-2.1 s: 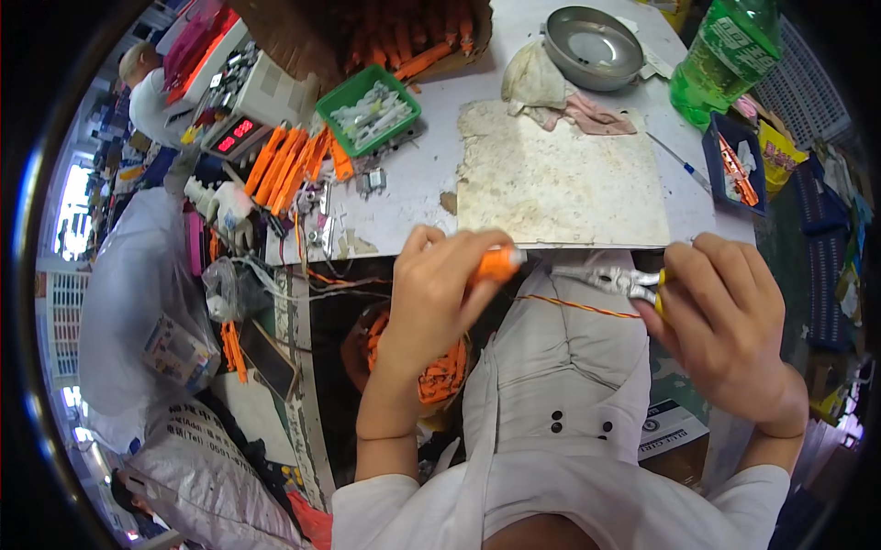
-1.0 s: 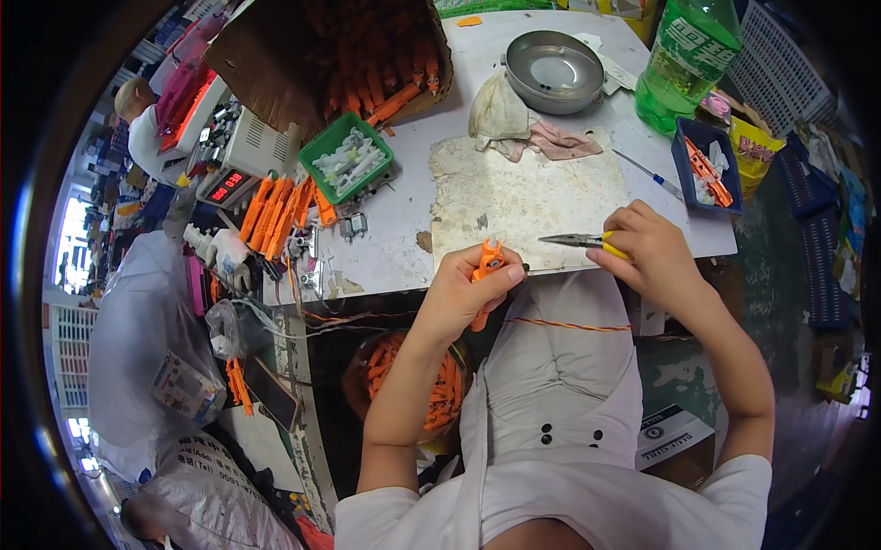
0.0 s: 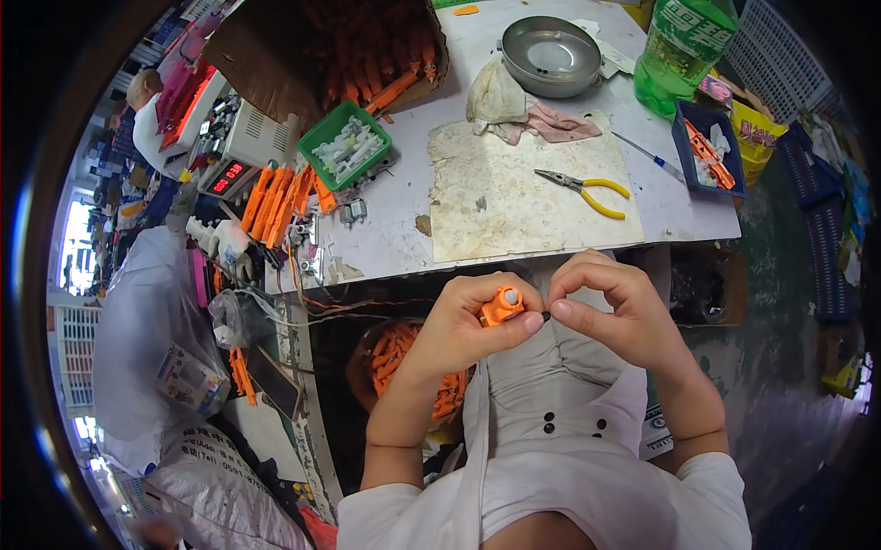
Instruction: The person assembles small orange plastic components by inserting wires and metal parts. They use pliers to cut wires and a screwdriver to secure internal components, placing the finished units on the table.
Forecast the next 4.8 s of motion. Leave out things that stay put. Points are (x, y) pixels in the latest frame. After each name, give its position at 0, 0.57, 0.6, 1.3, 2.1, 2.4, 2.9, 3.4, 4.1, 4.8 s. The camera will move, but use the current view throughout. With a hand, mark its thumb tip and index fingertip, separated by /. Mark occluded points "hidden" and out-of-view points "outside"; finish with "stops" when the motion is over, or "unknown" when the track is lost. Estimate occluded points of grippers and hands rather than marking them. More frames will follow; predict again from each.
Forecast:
orange plastic pen-shaped housing: (501, 307) (507, 318) (509, 318) (503, 316) (463, 325) (450, 333) (455, 329) (462, 331) (494, 334) (517, 347)
small white plastic tip: (511, 296) (521, 310) (523, 310) (476, 295) (430, 280) (425, 293) (417, 283) (428, 278) (464, 276) (490, 281)
left hand: (539, 325)/(534, 317) (540, 341)/(535, 334) (540, 342)/(536, 335) (533, 332)/(534, 314) (423, 301)/(444, 283) (423, 313)/(441, 293) (413, 304)/(439, 289) (426, 295)/(448, 287) (455, 294)/(485, 287) (480, 299)/(517, 294)
right hand: (553, 315)/(555, 306) (555, 338)/(557, 326) (556, 340)/(557, 327) (550, 329)/(550, 319) (466, 310)/(461, 299) (451, 318)/(445, 303) (456, 299)/(443, 278) (501, 208)/(487, 194) (496, 289)/(486, 277) (525, 304)/(509, 291)

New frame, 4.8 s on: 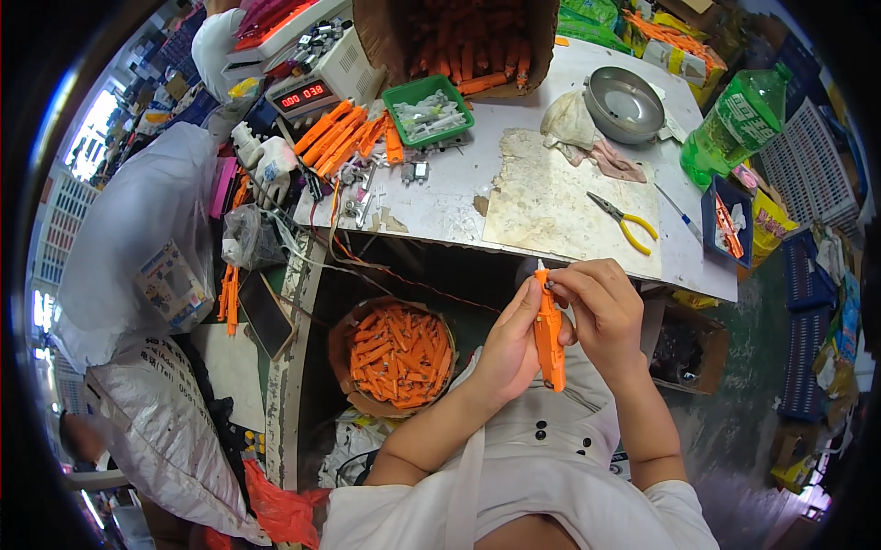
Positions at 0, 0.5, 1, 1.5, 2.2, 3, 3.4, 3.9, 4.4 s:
orange plastic pen-shaped housing: (549, 330) (556, 357) (512, 367) (555, 292) (540, 286) (524, 326) (518, 341) (499, 293) (473, 304)
yellow-handled needle-nose pliers: (622, 219) (622, 219) (622, 219) (622, 219) (622, 219) (633, 243) (578, 321) (558, 308) (600, 254)
small white plastic tip: (540, 265) (563, 286) (564, 284) (566, 282) (550, 277) (527, 323) (521, 308) (514, 289) (568, 221)
left hand: (527, 279)/(559, 284) (550, 299)/(579, 311) (552, 312)/(566, 335) (559, 294)/(557, 289) (545, 290)/(543, 280) (522, 331)/(539, 331) (530, 330)/(547, 341) (507, 301)/(509, 284) (472, 310)/(489, 296)
right hand: (566, 293)/(561, 275) (571, 321)/(572, 304) (565, 351)/(569, 335) (557, 311)/(552, 325) (549, 309)/(559, 304) (625, 260)/(621, 263) (581, 337)/(599, 320) (548, 328)/(574, 320) (596, 268)/(597, 294)

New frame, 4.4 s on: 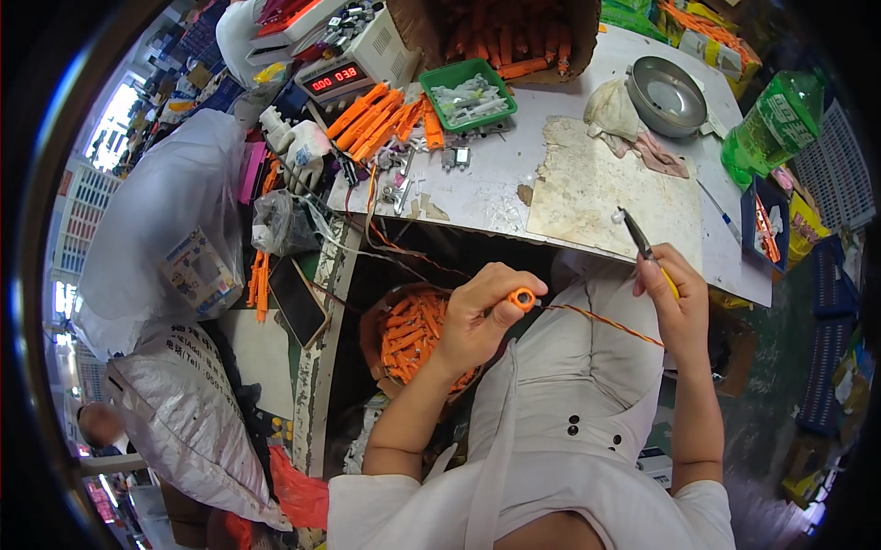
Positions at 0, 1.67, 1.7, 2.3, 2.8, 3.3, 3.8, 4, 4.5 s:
orange plastic pen-shaped housing: (520, 298) (417, 311) (421, 310) (508, 279) (577, 275) (586, 280) (574, 295) (567, 300) (589, 301)
yellow-handled needle-nose pliers: (647, 252) hidden hidden (601, 278) (637, 282) (656, 279) (653, 288) (651, 303) (669, 311)
left hand: (520, 306)/(536, 290) (416, 325)/(431, 301) (421, 323)/(436, 300) (513, 296)/(515, 268) (586, 296)/(580, 267) (592, 300)/(586, 270) (579, 309)/(580, 279) (579, 312)/(576, 279) (599, 315)/(598, 281)
right hand: (644, 266)/(641, 292) (682, 170)/(696, 177) (682, 167)/(696, 174) (612, 284)/(619, 274) (647, 290)/(652, 284) (667, 288)/(680, 285) (669, 304)/(679, 285) (668, 325)/(683, 305) (689, 325)/(698, 309)

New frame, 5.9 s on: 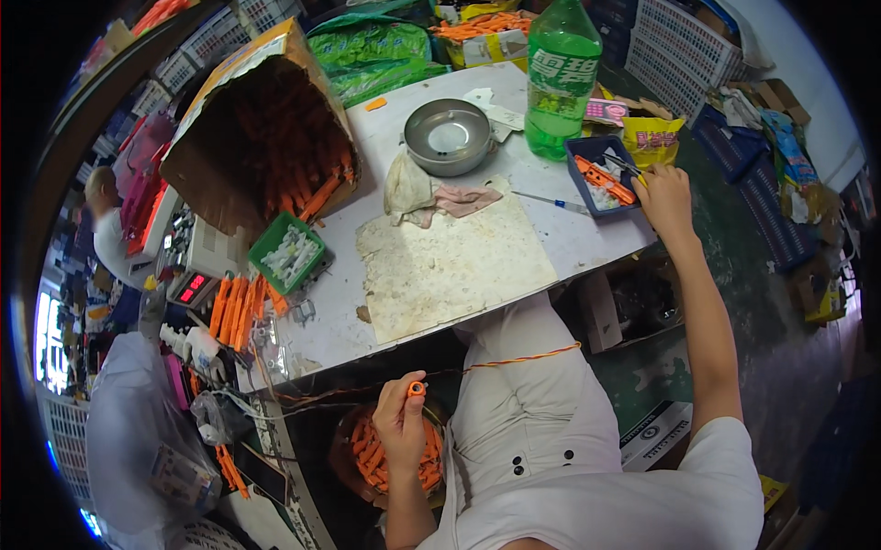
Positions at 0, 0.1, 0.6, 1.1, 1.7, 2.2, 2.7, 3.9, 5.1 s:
orange plastic pen-shaped housing: (416, 390) (412, 392) (422, 393) (389, 360) (404, 383) (319, 466) (347, 295) (339, 356) (335, 375)
yellow-handled needle-nose pliers: (635, 172) (615, 194) (529, 235) stops
left hand: (421, 390)/(419, 374) (416, 391)/(416, 377) (428, 398)/(429, 374) (389, 365)/(392, 343) (407, 398)/(406, 358) (321, 473)/(314, 456) (352, 305)/(348, 290) (342, 365)/(342, 351) (336, 382)/(337, 365)
right hand: (632, 181)/(645, 180) (610, 204)/(622, 202) (536, 245)/(541, 233) (498, 302)/(500, 301) (514, 305)/(513, 307) (449, 318)/(449, 308) (404, 315)/(405, 318) (357, 253)/(356, 244) (359, 238)/(364, 233)

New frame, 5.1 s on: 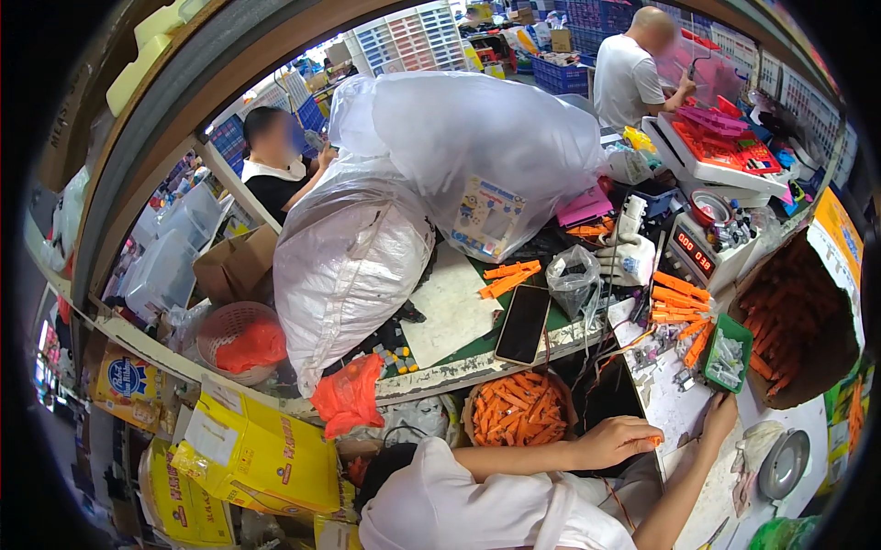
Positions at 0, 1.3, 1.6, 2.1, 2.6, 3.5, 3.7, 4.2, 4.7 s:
orange plastic pen-shaped housing: (654, 440) (689, 491) (688, 499) (685, 503) (674, 497) (682, 499) (679, 500) (676, 506) (658, 520)
left hand: (653, 447)/(659, 437) (683, 501)/(693, 491) (682, 507)/(690, 500) (682, 511)/(686, 505) (677, 502)/(675, 501) (678, 507)/(687, 498) (675, 507)/(684, 499) (672, 513)/(680, 506) (653, 528)/(652, 530)
right hand: (721, 393)/(723, 395) (692, 508)/(704, 498) (686, 518)/(697, 506) (686, 524)/(696, 511) (708, 510)/(714, 503) (685, 509)/(691, 508) (682, 511)/(691, 507) (674, 528)/(685, 521) (654, 543)/(665, 537)

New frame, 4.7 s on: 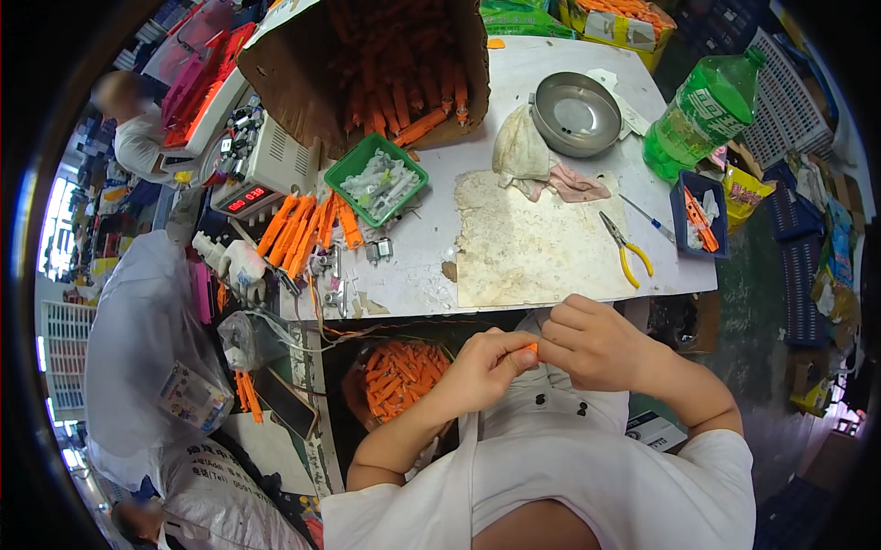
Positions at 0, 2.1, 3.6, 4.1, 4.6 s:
orange plastic pen-shaped housing: (530, 349) (528, 358) (502, 350) (505, 366) (479, 387)
yellow-handled needle-nose pliers: (624, 246) (624, 246) (548, 368) (549, 374) (592, 250)
small white plastic tip: hidden hidden (510, 343) (513, 360) (469, 341)
left hand: (537, 359)/(544, 353) (531, 357)/(538, 354) (507, 351)/(501, 336) (510, 375)/(513, 359) (454, 348)/(487, 346)
right hand: (562, 360)/(557, 351) outside (546, 379)/(544, 373) (542, 387)/(559, 380) (590, 268)/(601, 260)

